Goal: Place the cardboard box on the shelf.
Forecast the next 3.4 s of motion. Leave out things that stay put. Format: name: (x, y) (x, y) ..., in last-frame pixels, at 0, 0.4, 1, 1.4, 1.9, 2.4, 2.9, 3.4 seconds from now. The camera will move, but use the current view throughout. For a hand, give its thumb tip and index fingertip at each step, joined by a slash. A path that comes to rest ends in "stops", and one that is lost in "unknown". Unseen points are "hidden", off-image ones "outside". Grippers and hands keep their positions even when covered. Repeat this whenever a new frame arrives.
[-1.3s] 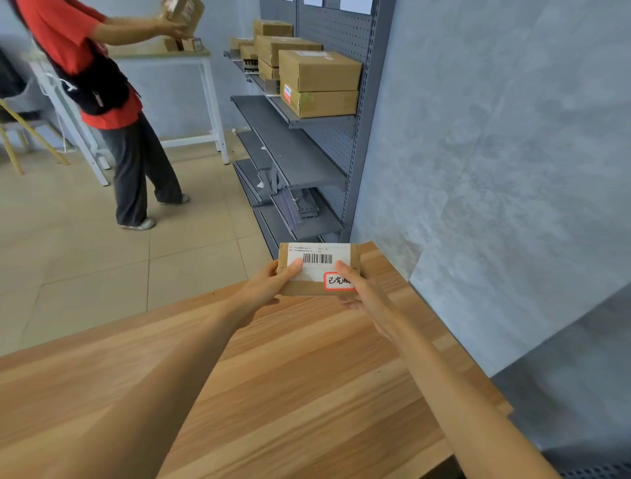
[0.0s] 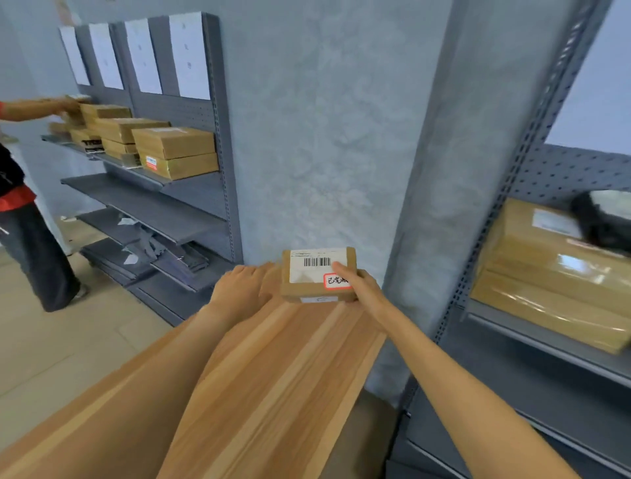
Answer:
small cardboard box with barcode label: (318, 274) (453, 251) (612, 190) (629, 162) (582, 169) (557, 176) (548, 186) (548, 191)
left hand: (270, 289)/(266, 268) (393, 255)/(387, 227) (526, 208)/(523, 180) (537, 183)/(529, 155) (508, 190)/(500, 166) (498, 188)/(493, 168) (497, 196)/(494, 180) (499, 205)/(497, 192)
right hand: (333, 262)/(338, 270) (478, 245)/(474, 253) outside/(630, 192) outside (615, 163)/(622, 168) (575, 175)/(593, 170) (565, 190)/(586, 175) (567, 197)/(576, 181)

